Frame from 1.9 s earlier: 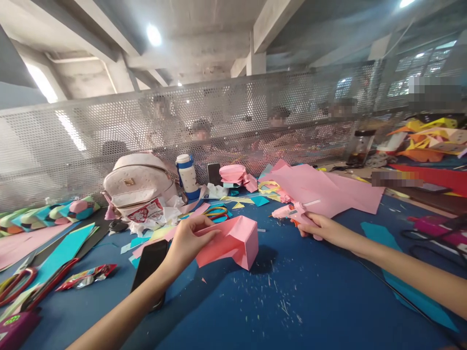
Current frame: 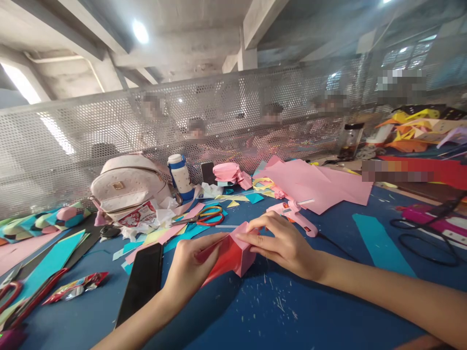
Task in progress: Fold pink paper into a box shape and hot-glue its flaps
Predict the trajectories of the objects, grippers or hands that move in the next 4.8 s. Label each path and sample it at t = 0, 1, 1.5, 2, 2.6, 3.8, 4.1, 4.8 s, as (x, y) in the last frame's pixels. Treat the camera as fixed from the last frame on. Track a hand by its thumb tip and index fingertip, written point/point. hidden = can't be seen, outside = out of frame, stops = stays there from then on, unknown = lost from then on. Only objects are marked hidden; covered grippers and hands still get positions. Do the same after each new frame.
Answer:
right hand: (253, 245)/(237, 236) (254, 253)/(237, 238) (256, 247)/(238, 240) (257, 248)/(239, 241) (258, 251)/(240, 241) (259, 249)/(245, 238) (259, 247)/(246, 236) (257, 250)/(251, 229)

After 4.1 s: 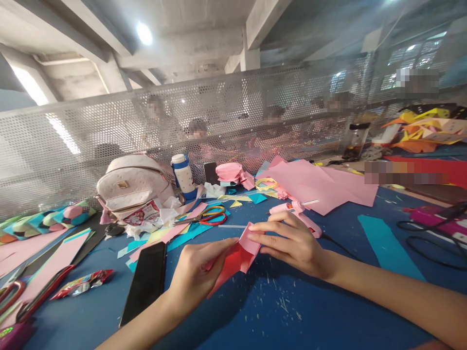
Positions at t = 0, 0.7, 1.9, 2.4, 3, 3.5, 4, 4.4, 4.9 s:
pink paper box: (236, 256) (240, 253) (241, 257) (244, 259) (245, 262) (245, 265) (246, 265) (246, 264) (242, 275)
left hand: (225, 249)/(240, 244) (225, 247)/(239, 242) (223, 245)/(238, 242) (226, 243)/(239, 241) (225, 246)/(239, 243) (225, 249)/(237, 244) (227, 251)/(242, 245) (225, 252)/(233, 246) (232, 259)/(243, 255)
right hand: (264, 247)/(250, 236) (262, 249)/(256, 229) (267, 250)/(254, 230) (269, 251)/(256, 231) (269, 250)/(257, 232) (267, 252)/(256, 233) (269, 257)/(258, 235) (267, 259)/(256, 227) (271, 275)/(255, 260)

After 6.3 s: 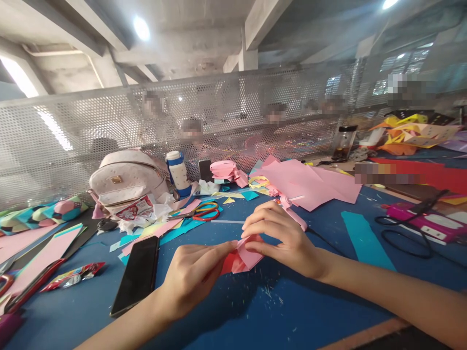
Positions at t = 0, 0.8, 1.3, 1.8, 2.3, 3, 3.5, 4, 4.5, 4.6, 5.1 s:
pink paper box: (238, 258) (238, 256) (239, 256) (239, 253) (235, 250) (231, 249) (230, 249) (230, 250) (231, 251) (232, 250) (235, 254)
left hand: (222, 256)/(239, 245) (222, 260)/(240, 246) (222, 260)/(240, 246) (219, 254)/(238, 240) (215, 247)/(231, 238) (213, 243)/(227, 235) (214, 244)/(228, 235) (213, 242)/(228, 235) (215, 243)/(229, 236) (216, 243)/(229, 236) (219, 255)/(236, 242)
right hand: (248, 245)/(243, 238) (250, 241)/(246, 242) (250, 243)/(247, 243) (251, 239)/(249, 238) (252, 235)/(250, 233) (250, 239)/(250, 233) (251, 233)/(250, 235) (250, 239)/(247, 234) (250, 234)/(248, 234) (248, 235)/(246, 235) (242, 243)/(243, 243)

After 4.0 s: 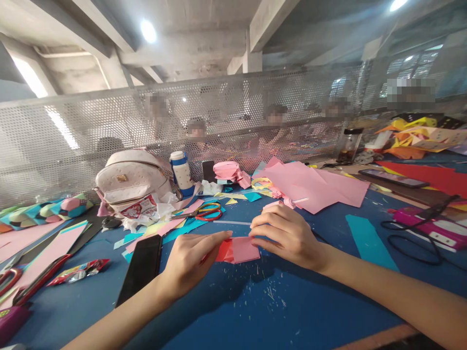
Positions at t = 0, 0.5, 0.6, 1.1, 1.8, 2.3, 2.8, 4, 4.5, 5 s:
pink paper box: (234, 250) (235, 251) (236, 251) (239, 254) (237, 254) (230, 255) (221, 243) (221, 228) stops
left hand: (217, 242)/(233, 235) (219, 243)/(233, 236) (220, 243)/(233, 236) (223, 254)/(240, 242) (224, 251)/(240, 242) (219, 247)/(235, 240) (217, 235)/(222, 221) (192, 203)/(214, 211) (212, 218)/(218, 211) (210, 219)/(216, 214)
right hand: (254, 239)/(251, 234) (255, 235)/(252, 235) (252, 235)/(250, 235) (246, 244)/(247, 243) (248, 238)/(245, 242) (241, 235)/(241, 239) (233, 222)/(234, 225) (235, 210)/(239, 220) (236, 211)/(239, 220) (235, 215)/(237, 224)

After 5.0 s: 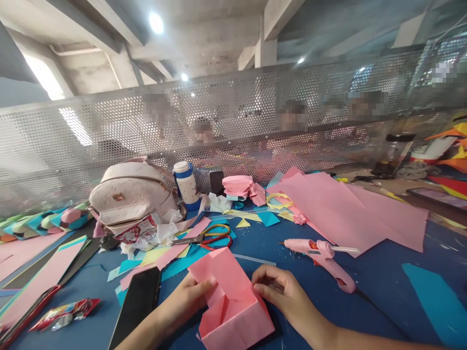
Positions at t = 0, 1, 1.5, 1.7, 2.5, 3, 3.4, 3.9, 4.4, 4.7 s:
pink paper box: (232, 302) (228, 306) (226, 306) (225, 306) (220, 301) (217, 296) (216, 292) (214, 286) (219, 305) (217, 309)
left hand: (216, 276)/(225, 261) (220, 281)/(228, 266) (222, 282)/(229, 268) (222, 283)/(229, 270) (217, 271)/(222, 274) (215, 267)/(219, 268) (211, 264)/(210, 261) (208, 261)/(206, 266) (217, 277)/(217, 295) (218, 300)/(222, 262)
right hand: (252, 282)/(254, 289) (250, 294)/(258, 303) (248, 301)/(258, 310) (248, 300)/(256, 309) (246, 306)/(253, 314) (247, 309)/(255, 317) (248, 297)/(252, 311) (253, 285)/(248, 296) (235, 300)/(233, 287) (229, 299)/(238, 289)

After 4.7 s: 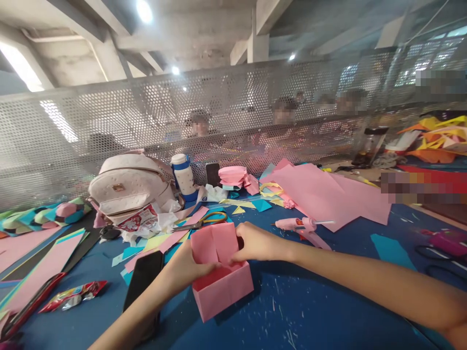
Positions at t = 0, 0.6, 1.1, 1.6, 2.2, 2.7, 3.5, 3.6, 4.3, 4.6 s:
pink paper box: (220, 270) (212, 261) (213, 267) (212, 267) (214, 220) (214, 222) (213, 231) stops
left hand: (220, 263)/(222, 235) (210, 247)/(215, 235) (209, 247)/(206, 248) (210, 245)/(208, 247) (227, 254)/(225, 242) (223, 250)/(221, 247) (235, 260)/(229, 257) stops
right hand: (230, 263)/(237, 256) (236, 261)/(231, 255) (232, 256)/(238, 249) (227, 262)/(233, 256) (216, 228)/(218, 220) (214, 230)/(216, 221) (218, 233)/(220, 224) (217, 232)/(221, 223) (220, 229)/(222, 217) (223, 228)/(223, 216)

